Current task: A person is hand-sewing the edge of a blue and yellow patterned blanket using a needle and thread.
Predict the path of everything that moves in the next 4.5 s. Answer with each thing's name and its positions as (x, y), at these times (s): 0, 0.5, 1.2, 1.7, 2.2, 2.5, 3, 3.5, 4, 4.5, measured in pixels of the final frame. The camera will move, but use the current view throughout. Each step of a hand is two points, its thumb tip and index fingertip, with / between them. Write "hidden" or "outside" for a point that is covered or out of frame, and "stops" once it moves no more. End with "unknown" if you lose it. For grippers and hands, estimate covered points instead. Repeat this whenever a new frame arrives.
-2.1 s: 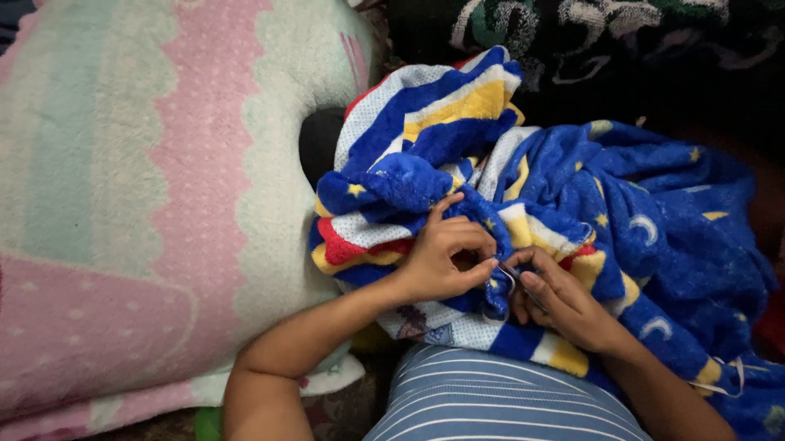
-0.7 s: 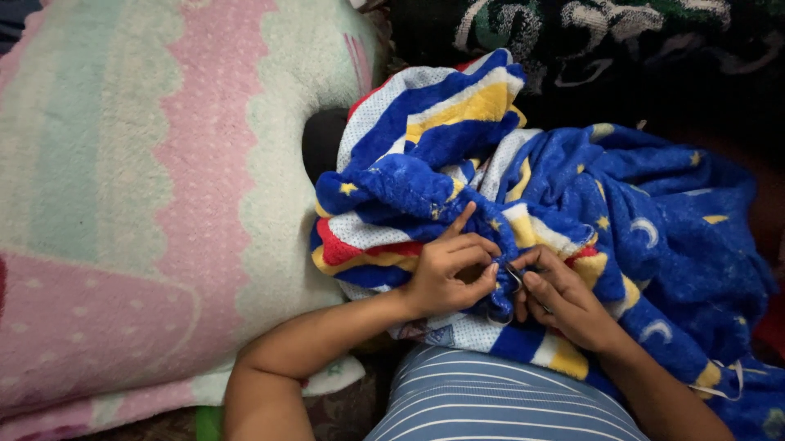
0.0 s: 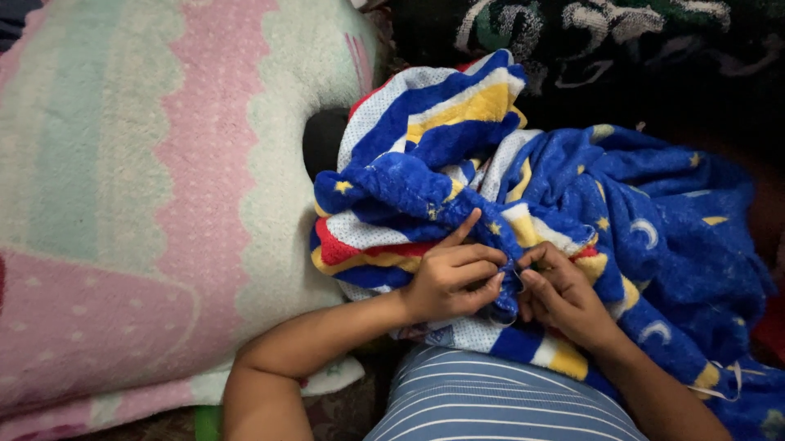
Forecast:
teal thread snips: (532, 290) (559, 293) (571, 275) (557, 277) (554, 278) (547, 283) (551, 279) (551, 280) (564, 278) (538, 303)
left hand: (506, 271)/(496, 278) (510, 293)/(498, 296) (498, 266)/(502, 245) (500, 262)/(491, 237) (514, 277)/(487, 276) (509, 279)/(481, 277) (505, 279)/(490, 283) (507, 272)/(492, 274) (501, 272)/(499, 265) (500, 271)/(494, 270)
right hand: (528, 274)/(513, 264) (516, 286)/(523, 270) (547, 259)/(547, 258) (515, 277)/(524, 259) (511, 281)/(516, 257) (496, 287)/(507, 256) (508, 275)/(515, 260) (512, 267)/(516, 261) (536, 269)/(527, 257) (537, 286)/(508, 282)

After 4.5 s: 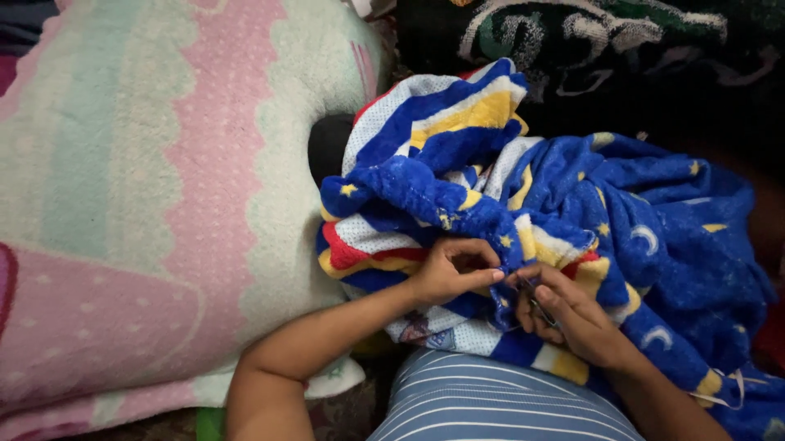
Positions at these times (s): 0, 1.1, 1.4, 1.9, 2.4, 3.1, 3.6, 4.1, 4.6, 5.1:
teal thread snips: (540, 306) (534, 296) (535, 297) (553, 295) (552, 292) (554, 292) (534, 321) (534, 320) stops
left hand: (502, 274)/(496, 273) (504, 277)/(502, 268) (504, 277)/(501, 266) (511, 290)/(496, 277) (508, 276)/(502, 262) (504, 265)/(495, 257) (501, 269)/(496, 263) (500, 269)/(496, 263) (502, 275)/(500, 269) (505, 276)/(504, 265)
right hand: (538, 289)/(509, 285) (530, 284)/(517, 274) (534, 281)/(522, 270) (513, 288)/(521, 276) (517, 280)/(518, 275) (554, 306)/(529, 268) (526, 307)/(497, 300) (529, 303)/(502, 301) (525, 305)/(506, 303) (524, 294)/(506, 294)

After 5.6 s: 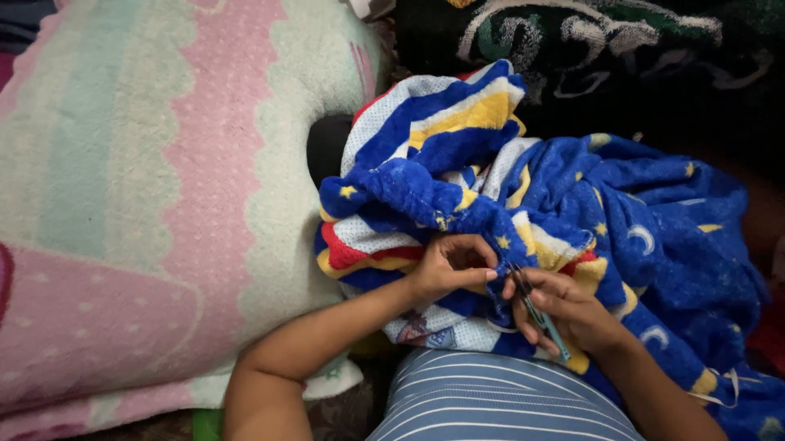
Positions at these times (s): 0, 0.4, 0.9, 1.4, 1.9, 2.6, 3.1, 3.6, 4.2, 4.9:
teal thread snips: (537, 314) (537, 314) (536, 311) (536, 310) (534, 312) (539, 311) (533, 309) (535, 310) (529, 292) (545, 299)
left hand: (502, 273)/(500, 263) (498, 271)/(497, 262) (496, 266)/(495, 258) (497, 270)/(494, 261) (499, 272)/(497, 264) (494, 271)/(491, 264) (495, 272)/(493, 263) (497, 277)/(495, 270) (501, 265)/(475, 262) (494, 275)/(471, 268)
right hand: (533, 295)/(505, 294) (530, 294)/(502, 292) (530, 296)/(503, 290) (528, 291)/(502, 287) (520, 288)/(501, 287) (534, 289)/(511, 290) (527, 287)/(504, 287) (523, 284)/(504, 288) (505, 304)/(502, 303) (504, 295)/(521, 292)

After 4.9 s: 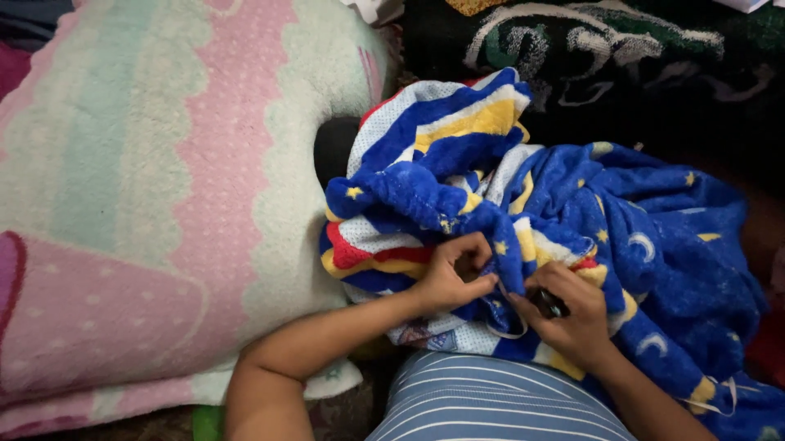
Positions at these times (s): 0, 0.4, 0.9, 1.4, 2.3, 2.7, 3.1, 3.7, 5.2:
teal thread snips: (548, 303) (559, 312) (567, 314) (554, 309) (533, 301) (530, 297) stops
left hand: (498, 277)/(475, 270) (499, 267)/(486, 266) (496, 268)/(486, 269) (499, 269)/(489, 267) stops
right hand: (507, 298)/(525, 295) (521, 301)/(532, 295) (526, 300)/(536, 296) (558, 318)/(521, 318) (533, 285)/(508, 275) (532, 285)/(512, 275) (532, 283)/(513, 274) (523, 283)/(513, 267) (532, 284)/(514, 268)

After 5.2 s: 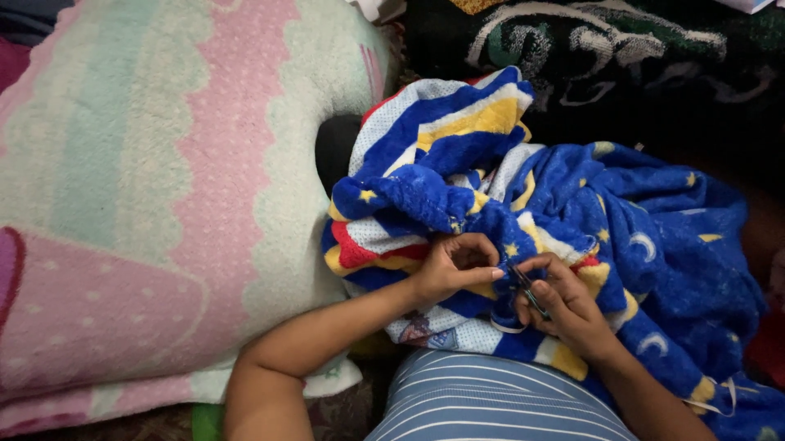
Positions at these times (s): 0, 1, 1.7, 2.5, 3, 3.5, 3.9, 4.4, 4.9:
left hand: (504, 275)/(497, 265) (502, 278)/(495, 270) (502, 282)/(492, 277) (499, 284)/(487, 279) (501, 287)/(491, 283) (500, 288)/(490, 283) (506, 287)/(501, 279) (504, 284)/(496, 279) (498, 271)/(494, 266)
right hand: (536, 284)/(517, 268) (543, 284)/(529, 267) (534, 287)/(520, 278) (544, 296)/(527, 280) (534, 288)/(522, 283) (531, 288)/(521, 281) (531, 286)/(518, 275) (529, 286)/(516, 275) (533, 278)/(519, 269)

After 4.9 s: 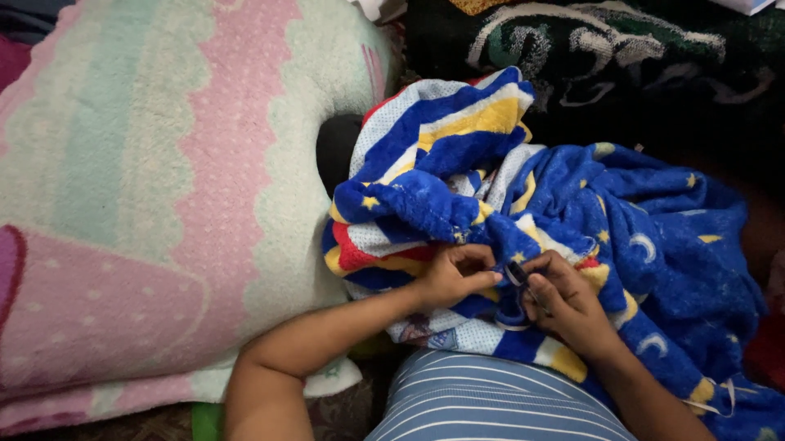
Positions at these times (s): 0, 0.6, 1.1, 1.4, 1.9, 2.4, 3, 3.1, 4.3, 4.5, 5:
teal thread snips: (526, 285) (527, 293) (530, 295) (530, 295) (532, 295) (530, 294) (543, 300) (554, 300) (556, 291) (560, 301) (532, 294)
left hand: (498, 272)/(494, 267) (498, 281)/(489, 277) (502, 284)/(494, 279) (501, 285)/(499, 271) (500, 286)/(499, 270) (499, 290)/(497, 273) (502, 287)/(499, 276) (501, 293)/(500, 278) (509, 288)/(507, 280) (508, 278)/(505, 272) (504, 271)/(502, 271)
right hand: (533, 279)/(520, 270) (532, 291)/(515, 279) (527, 289)/(516, 280) (527, 288)/(515, 276) (534, 287)/(517, 277) (529, 288)/(517, 277) (548, 287)/(534, 275) (548, 304)/(546, 277) (524, 281)/(530, 276) (537, 300)/(533, 278) (534, 292)/(514, 268)

